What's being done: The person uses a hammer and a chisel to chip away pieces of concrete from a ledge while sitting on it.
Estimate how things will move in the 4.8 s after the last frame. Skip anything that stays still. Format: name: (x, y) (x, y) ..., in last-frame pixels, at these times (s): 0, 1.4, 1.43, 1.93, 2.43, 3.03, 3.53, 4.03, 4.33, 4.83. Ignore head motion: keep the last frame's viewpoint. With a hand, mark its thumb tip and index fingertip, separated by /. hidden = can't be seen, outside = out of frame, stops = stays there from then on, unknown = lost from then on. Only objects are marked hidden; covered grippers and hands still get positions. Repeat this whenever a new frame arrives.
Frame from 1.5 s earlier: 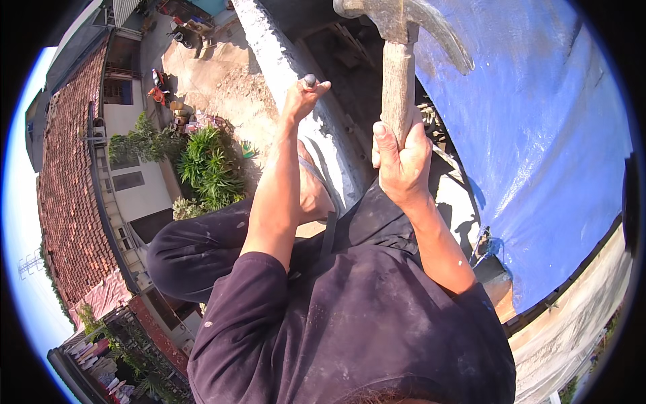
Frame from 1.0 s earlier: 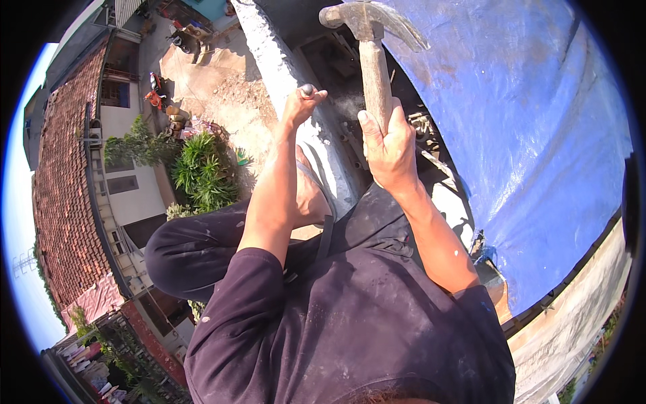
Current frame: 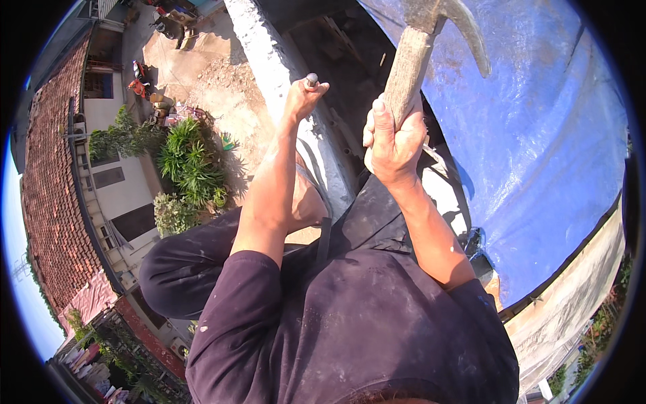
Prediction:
claw hammer with wooden handle: (410, 63) (354, 97) (365, 93) (387, 100) (352, 110) (362, 103) (366, 102) (356, 102) (373, 82) (351, 96)
chisel with red-orange grip: (312, 82) (318, 106) (317, 102) (322, 81) (329, 93) (322, 85) (316, 84) (306, 87) stops
left hand: (328, 86)/(317, 95) (331, 109)/(323, 110) (330, 101)/(321, 104) (334, 89)/(317, 90) (337, 98)/(330, 96) (332, 93)/(322, 95) (329, 89)/(319, 92) (326, 92)/(314, 95) stops
right hand: (374, 102)/(383, 102) (355, 130)/(371, 133) (363, 125)/(379, 131) (380, 124)/(383, 137) (349, 129)/(362, 138) (359, 124)/(372, 133) (362, 125)/(375, 131) (356, 125)/(372, 130) (354, 115)/(367, 116) (351, 120)/(366, 119)

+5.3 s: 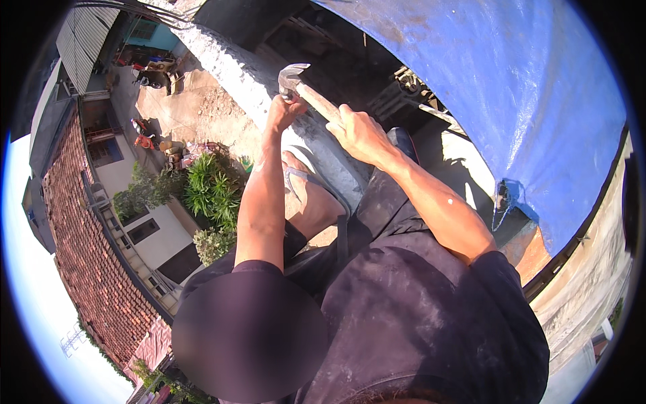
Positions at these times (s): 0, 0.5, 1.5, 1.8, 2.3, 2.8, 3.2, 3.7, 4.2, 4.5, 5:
claw hammer with wooden handle: (320, 105) (390, 113) (310, 71) (310, 96) (308, 98) (317, 51) (308, 39) (330, 60) (387, 118) (367, 77) (341, 105)
chisel with red-orange grip: (289, 98) (272, 78) (279, 90) (287, 92) (286, 93) (287, 89) (287, 93) (291, 94) (282, 100) (294, 98) (301, 99)
left hand: (309, 101)/(302, 105) (291, 76)/(285, 85) (296, 89)/(287, 97) (301, 90)/(294, 95) (297, 90)/(291, 94) (303, 87)/(296, 91) (301, 91)/(294, 97) (306, 89)/(300, 93) (302, 93)/(297, 102) (311, 99)/(301, 102) (315, 100)/(305, 105)
right hand: (333, 125)/(347, 120) (386, 136)/(398, 143) (317, 100)/(334, 96) (318, 109)/(332, 103) (318, 116)/(333, 112) (309, 87)/(324, 82) (300, 77)/(321, 75) (330, 95)/(351, 96) (380, 139)/(388, 148) (364, 112)/(376, 118) (346, 123)/(361, 122)

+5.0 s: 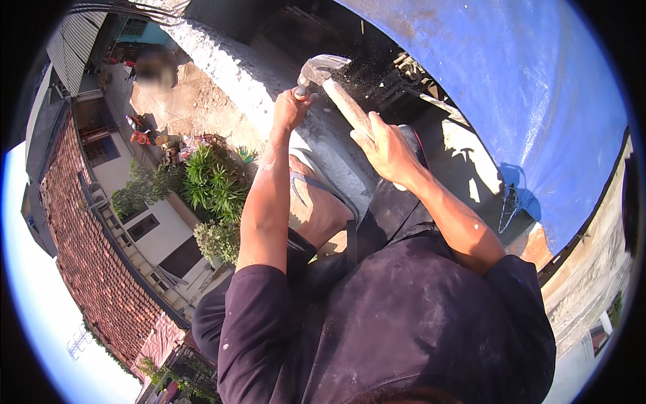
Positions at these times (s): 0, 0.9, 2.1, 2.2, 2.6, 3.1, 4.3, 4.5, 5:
claw hammer with wooden handle: (347, 106) (341, 109) (383, 115) (393, 117) (401, 134) (389, 116) (366, 110) (418, 139) (461, 181)
chisel with red-orange grip: (301, 94) (304, 93) (295, 87) (275, 82) (277, 82) (286, 90) (286, 95) (258, 108) (147, 60)
left hand: (315, 95)/(305, 101) (319, 95)/(307, 99) (316, 87)/(308, 89) (301, 77)/(293, 78) (299, 71)/(293, 89) (303, 85)/(300, 97) (303, 88)/(299, 100) (230, 96)/(238, 102) (155, 28)/(146, 46)
right hand: (354, 127)/(369, 125) (347, 131)/(362, 130) (382, 144)/(393, 145) (390, 143)/(399, 147) (397, 157)/(404, 166) (387, 144)/(396, 153) (375, 138)/(390, 138) (417, 160)/(426, 166) (452, 193)/(453, 198)

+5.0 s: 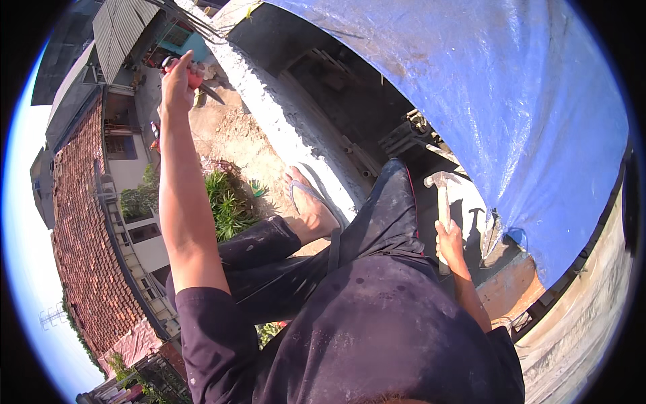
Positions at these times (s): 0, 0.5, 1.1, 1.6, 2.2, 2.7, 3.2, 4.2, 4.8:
claw hammer with wooden handle: (444, 207) (521, 222) (524, 264) (510, 273) (513, 270) (516, 267) (521, 278) (381, 116) (336, 115)
chisel with red-orange grip: (190, 78) (123, 99) (98, 138) (148, 157) (212, 116) (243, 72) (253, 69) (299, 114) (304, 124)
left hand: (200, 55)/(191, 67) (127, 74)/(127, 89) (125, 121)/(118, 141) (161, 127)/(151, 146) (226, 98)/(221, 108) (261, 56)/(252, 69) (264, 71)/(259, 74) (308, 116)/(302, 115) (306, 129)/(303, 122)
right hand: (435, 218)/(437, 224) (503, 232)/(510, 235) (515, 261)/(516, 272) (507, 267)/(500, 276) (514, 257)/(516, 266) (513, 266)/(518, 272) (510, 276)/(509, 284) (370, 129)/(373, 140) (331, 132)/(344, 139)

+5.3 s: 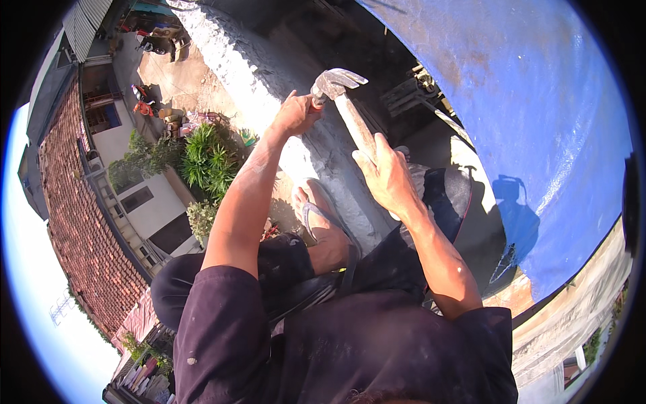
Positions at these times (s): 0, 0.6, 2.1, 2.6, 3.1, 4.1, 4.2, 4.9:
claw hammer with wooden handle: (355, 125) (358, 128) (385, 142) (416, 130) (437, 125) (415, 120) (438, 145) (358, 149)
chisel with red-orange grip: (317, 104) (307, 107) (307, 109) (319, 107) (322, 112) (320, 116) (323, 117) (322, 125)
left hand: (319, 115)/(316, 108) (314, 117)/(309, 111) (313, 117)/(311, 110) (325, 115)/(323, 108) (328, 122)/(324, 112) (326, 126)/(323, 117) stops
right hand: (356, 152)/(370, 146) (358, 158)/(371, 150) (352, 160)/(365, 157) (400, 150)/(407, 163) (417, 158)/(416, 162) (388, 164)/(396, 160) (389, 165)/(395, 160) (360, 166)/(376, 172)

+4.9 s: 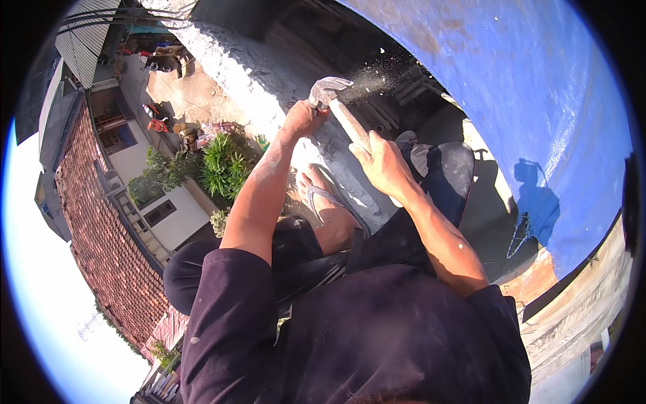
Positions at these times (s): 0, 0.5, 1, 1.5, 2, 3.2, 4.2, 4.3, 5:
claw hammer with wooden handle: (349, 124) (445, 46) (376, 93) (365, 113) (365, 115) (402, 101) (341, 111) (347, 90) (343, 113)
chisel with red-orange grip: (320, 111) (324, 101) (322, 104) (332, 104) (331, 107) (317, 90) (300, 99) (298, 98) (310, 106)
left hand: (323, 112)/(323, 102) (329, 111)/(322, 101) (328, 112)/(324, 105) (335, 106)/(332, 99) (333, 112)/(330, 106) (323, 90)/(319, 87) (309, 103)/(308, 97) (306, 105)/(305, 99) (314, 108)/(316, 101)
right hand: (353, 140)/(370, 145) (427, 70)/(425, 85) (376, 119)/(389, 126) (365, 126)/(381, 132) (364, 132)/(377, 137) (391, 121)/(402, 132) (344, 128)/(361, 131) (343, 123)/(360, 123) (351, 135)/(365, 135)

